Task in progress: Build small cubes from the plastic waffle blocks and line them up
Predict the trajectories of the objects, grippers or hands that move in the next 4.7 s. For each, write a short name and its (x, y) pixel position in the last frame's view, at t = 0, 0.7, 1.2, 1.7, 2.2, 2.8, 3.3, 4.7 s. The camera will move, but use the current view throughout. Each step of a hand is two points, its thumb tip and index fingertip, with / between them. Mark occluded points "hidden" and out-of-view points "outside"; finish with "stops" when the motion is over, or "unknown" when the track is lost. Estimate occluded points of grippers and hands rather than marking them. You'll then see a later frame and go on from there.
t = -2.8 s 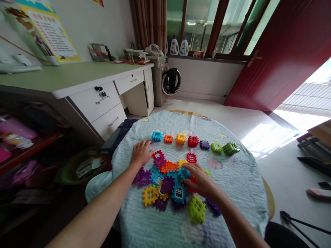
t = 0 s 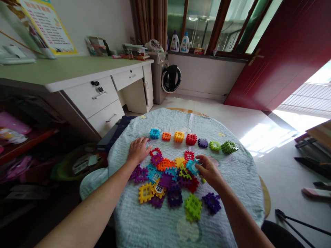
light blue waffle tile with white window: (194, 167) (194, 165) (192, 165) (192, 165) (191, 160) (158, 132) (155, 132) (155, 131)
right hand: (195, 164)/(194, 159) (191, 168)/(192, 157) (190, 170)/(191, 160) (191, 170)/(191, 159) (189, 165)/(190, 154) (157, 137)/(157, 128) (154, 136)/(154, 128) (167, 155)/(166, 150)

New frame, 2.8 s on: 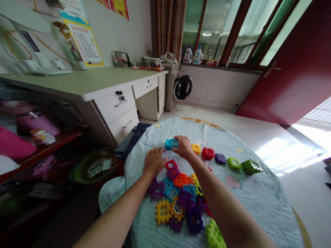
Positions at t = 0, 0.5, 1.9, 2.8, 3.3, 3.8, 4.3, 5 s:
orange waffle tile: (179, 181) (179, 181) (179, 181) (189, 185) (187, 188) (202, 187) hidden hidden
right hand: (173, 148)/(174, 139) (169, 147)/(170, 138) (184, 170)/(183, 164) (195, 197)/(193, 181) (193, 196)/(188, 190) (212, 191)/(207, 186) (199, 194)/(188, 184) (204, 197)/(192, 193)

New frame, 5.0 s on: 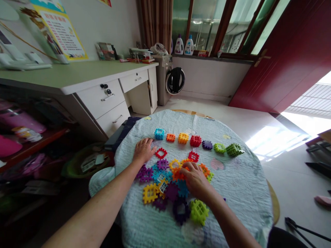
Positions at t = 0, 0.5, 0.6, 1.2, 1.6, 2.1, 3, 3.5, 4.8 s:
orange waffle tile: (205, 169) (199, 170) (199, 169) (198, 167) (207, 163) (206, 169) (205, 169) (204, 169) (206, 168)
orange waffle tile: hidden (188, 165) (188, 165) (188, 165) (188, 165) (205, 173) hidden hidden hidden
right hand: (189, 178)/(178, 176) (195, 169)/(194, 172) (197, 169)/(193, 168) (194, 165)/(193, 167) (212, 159)/(209, 157) (205, 170)/(205, 164) (206, 174)/(204, 163) (203, 174)/(204, 168) (204, 171)/(206, 162)

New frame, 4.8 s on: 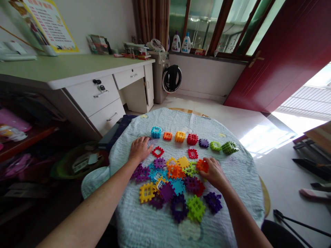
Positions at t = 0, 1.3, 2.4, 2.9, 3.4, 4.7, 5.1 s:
orange waffle tile: (202, 165) (203, 163) (166, 134) stops
purple lattice waffle tile: (138, 172) (138, 172) (138, 172) (138, 172) (138, 172) (135, 171) (143, 158)
left hand: (152, 145)/(149, 140) (152, 145)/(150, 140) (152, 146)/(150, 139) (152, 146)/(150, 139) (151, 145)/(150, 139) (130, 181)/(140, 167) (140, 160)/(147, 152)
right hand: (201, 169)/(202, 159) (199, 166)/(202, 161) (167, 139)/(168, 134) (167, 139)/(168, 135) (175, 147)/(175, 138) (200, 177)/(196, 168) (201, 176)/(196, 167)

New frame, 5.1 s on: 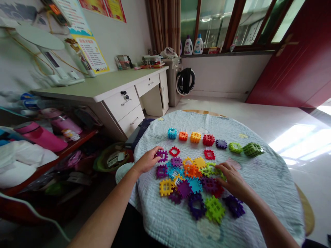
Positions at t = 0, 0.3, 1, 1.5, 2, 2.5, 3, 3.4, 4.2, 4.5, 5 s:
purple lattice waffle tile: (161, 156) (161, 156) (161, 156) (161, 156) (162, 156) (162, 156) (160, 151) (161, 135) (161, 135) (162, 135) hidden
purple lattice waffle tile: (162, 172) (162, 172) (162, 171) (162, 170) (159, 161) (162, 155) (160, 150) (161, 134) stops
left hand: (159, 158)/(164, 151) (157, 157)/(160, 149) (162, 178)/(166, 162) (160, 171)/(163, 158) (159, 168)/(162, 157) (161, 162)/(164, 154) (159, 155)/(161, 149) (160, 139)/(161, 134) (158, 139)/(161, 136) (159, 139)/(162, 135) (158, 139)/(163, 127)

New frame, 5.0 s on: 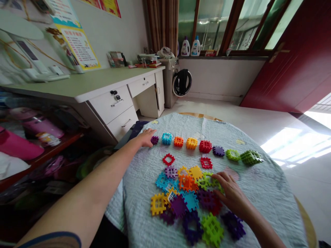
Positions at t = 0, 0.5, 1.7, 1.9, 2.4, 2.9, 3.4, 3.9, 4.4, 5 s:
solid purple waffle tile: (178, 205) (178, 205) (180, 198) (170, 180) (159, 177) (159, 178) (172, 167) (172, 168) (168, 166) (154, 138)
left hand: (151, 145)/(157, 132) (172, 180)/(174, 172) (178, 203)/(183, 201) (170, 180)/(176, 178) (157, 185)/(164, 170) (155, 188)/(163, 175) (172, 175)/(173, 163) (169, 176)/(173, 168) (167, 174)/(169, 163) (151, 143)/(155, 137)

